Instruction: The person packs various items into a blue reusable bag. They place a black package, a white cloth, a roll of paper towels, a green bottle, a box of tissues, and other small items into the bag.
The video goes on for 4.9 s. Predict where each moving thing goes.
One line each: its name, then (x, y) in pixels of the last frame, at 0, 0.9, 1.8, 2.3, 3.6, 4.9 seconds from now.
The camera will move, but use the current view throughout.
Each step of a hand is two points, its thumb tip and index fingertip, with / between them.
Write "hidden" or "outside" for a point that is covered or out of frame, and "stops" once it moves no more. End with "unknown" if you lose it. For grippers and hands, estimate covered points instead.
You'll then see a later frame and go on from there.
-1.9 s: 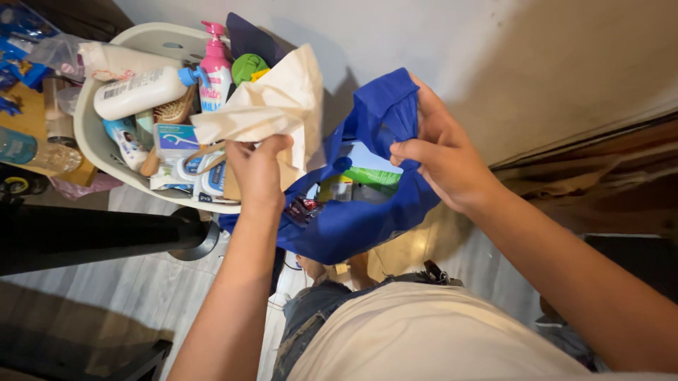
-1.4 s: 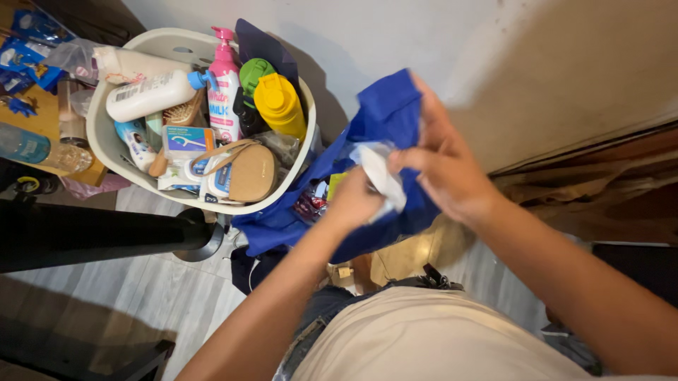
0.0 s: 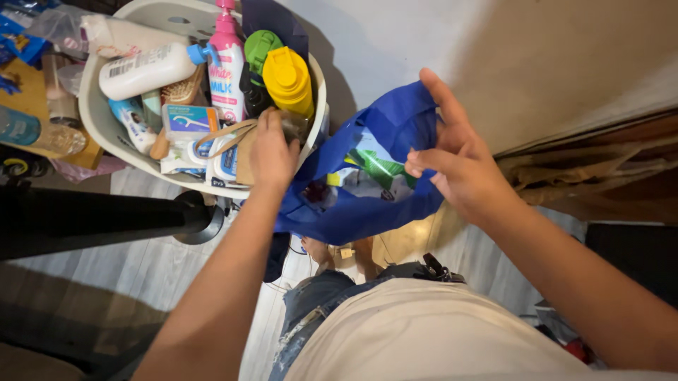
blue reusable bag: (366, 185) (365, 188) (389, 197) (456, 199) outside (455, 320)
clear plastic wrapper: (293, 127) (334, 135) (350, 185) hidden hidden outside
left hand: (294, 141)/(281, 114) (318, 150)/(323, 143) (388, 212)/(395, 192) (439, 194)/(437, 187) outside (476, 297)/(465, 304)
right hand: (414, 162)/(422, 73) (407, 166)/(421, 80) (500, 190)/(515, 80) (513, 213)/(516, 125) outside (541, 307)/(507, 273)

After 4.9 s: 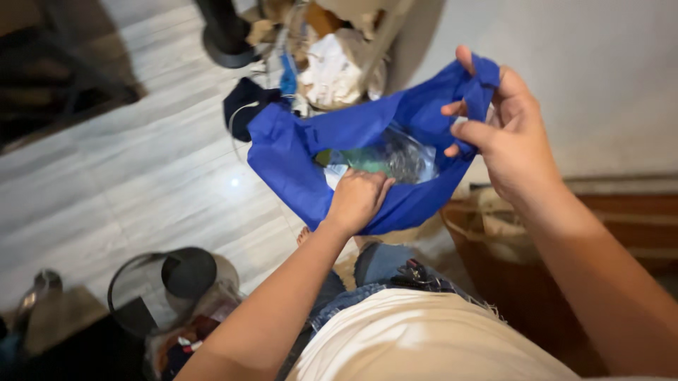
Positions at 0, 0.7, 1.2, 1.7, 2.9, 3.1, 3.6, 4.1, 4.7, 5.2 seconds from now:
blue reusable bag: (371, 148) (333, 154) (224, 165) outside outside outside outside outside outside outside
left hand: (394, 181)/(379, 189) (328, 181)/(324, 191) (244, 184)/(233, 179) (110, 206)/(109, 214) outside outside outside outside outside outside
right hand: (456, 124)/(462, 58) (385, 118)/(349, 67) (249, 142)/(181, 107) outside outside outside outside outside outside outside

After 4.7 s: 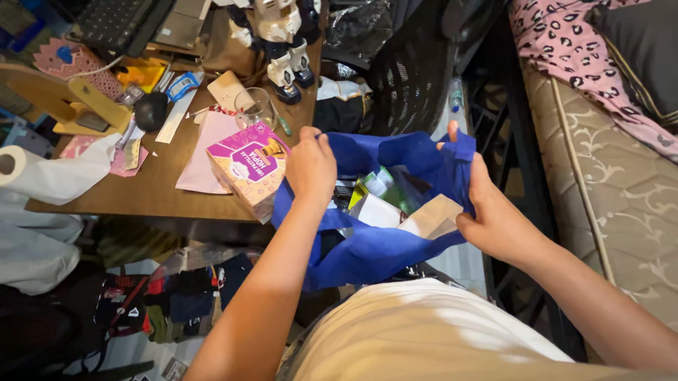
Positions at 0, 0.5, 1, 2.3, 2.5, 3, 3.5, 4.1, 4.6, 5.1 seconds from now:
blue reusable bag: (376, 206) (371, 212) (355, 218) (290, 222) (285, 233) (252, 242) (253, 231) (249, 239) (248, 237) (249, 231)
purple and orange hopia box: (252, 167) (254, 160) (252, 167) (245, 173) (218, 168) (142, 170) (116, 176) (72, 171) (52, 169) (34, 168)
left hand: (323, 134)/(317, 134) (274, 182)/(268, 181) (272, 192)/(279, 204) (250, 195)/(263, 199) (225, 191)/(239, 195) (136, 182)/(154, 181) (114, 188)/(135, 191) (183, 180)/(115, 145) (164, 180)/(118, 138) (151, 185)/(121, 146)
right hand: (467, 218)/(453, 131) (450, 215)/(435, 125) (422, 222)/(396, 137) (334, 223)/(341, 154) (326, 238)/(341, 164) (294, 244)/(305, 168) (298, 235)/(305, 160) (287, 236)/(297, 162) stops

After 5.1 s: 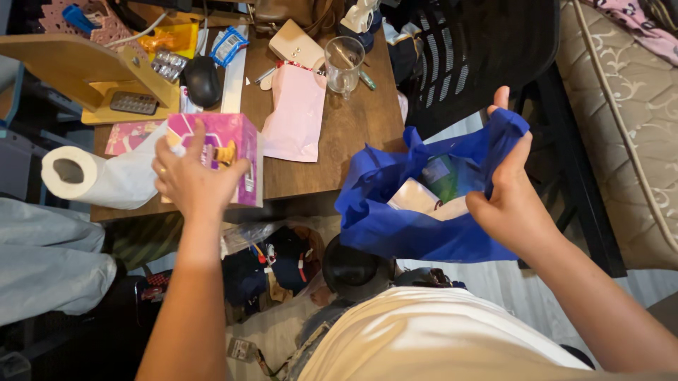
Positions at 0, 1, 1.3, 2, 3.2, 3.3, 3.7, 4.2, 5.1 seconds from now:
blue reusable bag: (429, 193) (431, 192) (439, 189) (442, 187) (437, 186) (441, 186) (447, 182) (445, 179) (458, 179)
purple and orange hopia box: (215, 159) (231, 147) stops
pink snack pouch: (296, 112) (296, 112) (302, 100) (288, 128) (193, 140) stops
red and silver candy wrapper: (322, 65) (322, 65) (322, 65) (322, 65) (322, 65) (322, 65) (322, 65) (315, 79) (462, 177)
left hand: (250, 166)/(206, 125) (305, 138)/(267, 98) (319, 139)/(289, 98) (260, 135)/(283, 120) (237, 134)/(228, 123) (281, 144)/(273, 129) (275, 122)/(276, 120) (285, 120)/(286, 104) (441, 192)/(446, 183)
right hand: (479, 190)/(502, 110) (483, 204)/(510, 120) (490, 203)/(532, 117) (497, 196)/(520, 111) (491, 194)/(511, 107) (490, 193)/(513, 107) (498, 200)/(527, 112) (501, 198)/(522, 117) (508, 193)/(532, 102)

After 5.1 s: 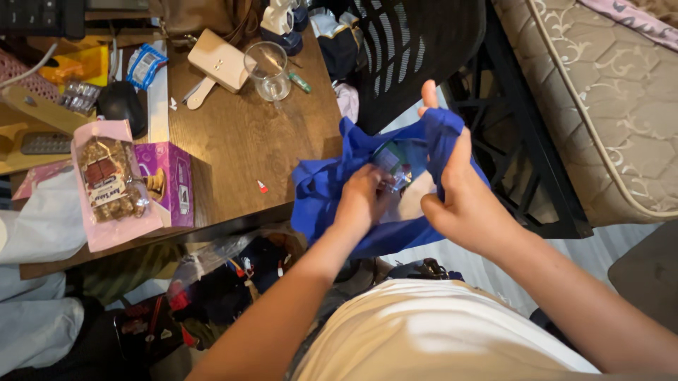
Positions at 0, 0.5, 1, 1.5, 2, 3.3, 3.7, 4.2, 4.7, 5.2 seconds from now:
blue reusable bag: (381, 188) (387, 184) (384, 181) (377, 184) (374, 182) (373, 171) (377, 172) (385, 178) stops
red and silver candy wrapper: (394, 180) (387, 173) (381, 166) stops
small red wrapper scrap: (262, 186) (262, 186) (260, 185) (253, 184) (386, 168) hidden hidden hidden hidden hidden
long flat blue and white package: (158, 104) (158, 104) (158, 104) (158, 104) (158, 104) (170, 87) (174, 85) (174, 83) (170, 76) (209, 114)
left hand: (388, 190)/(392, 180) (424, 179)/(424, 153) (270, 182)/(262, 172) (268, 187)/(269, 183) (393, 179)/(396, 171) (182, 123)/(183, 124) (193, 122)/(195, 127) (196, 120)/(201, 124) (196, 123)/(194, 124) (244, 185)/(237, 190)
right hand: (435, 194)/(437, 102) (448, 189)/(448, 101) (448, 182)/(444, 100) (435, 180)/(428, 94) (433, 183)/(429, 100) (431, 172)/(426, 85) (438, 182)/(437, 91) (448, 188)/(457, 92) (446, 189)/(450, 111) (440, 183)/(433, 99)

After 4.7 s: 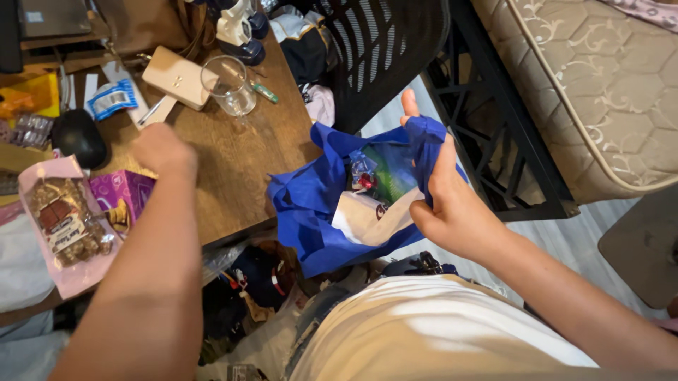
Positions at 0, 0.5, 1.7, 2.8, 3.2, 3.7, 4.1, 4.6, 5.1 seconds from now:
blue reusable bag: (358, 198) (354, 198) (349, 202) (353, 193) (344, 195) (352, 197) (355, 196) (347, 194) (344, 198)
long flat blue and white package: (131, 101) (172, 141) outside (10, 262) stops
blue snack wrapper: (111, 99) (111, 99) (111, 99) (123, 109) (141, 129) (356, 176) stops
small white paper scrap: (127, 151) (127, 151) (127, 151) (127, 151) (127, 151) (127, 151) (127, 151) (158, 132) (180, 167)
left hand: (168, 143)/(166, 144) (220, 207)/(215, 213) (48, 289)/(57, 295) (166, 119)/(145, 99) (174, 139)/(148, 128) (360, 199)/(367, 181) (345, 173)/(355, 161) (195, 136)/(172, 128) (206, 171)/(208, 166)
right hand: (421, 201)/(417, 124) (414, 197)/(397, 114) (408, 198)/(390, 118) (404, 196)/(389, 106) (405, 194)/(386, 105) (411, 196)/(387, 113) (417, 197)/(402, 110) (412, 197)/(394, 111) (405, 196)/(389, 109)

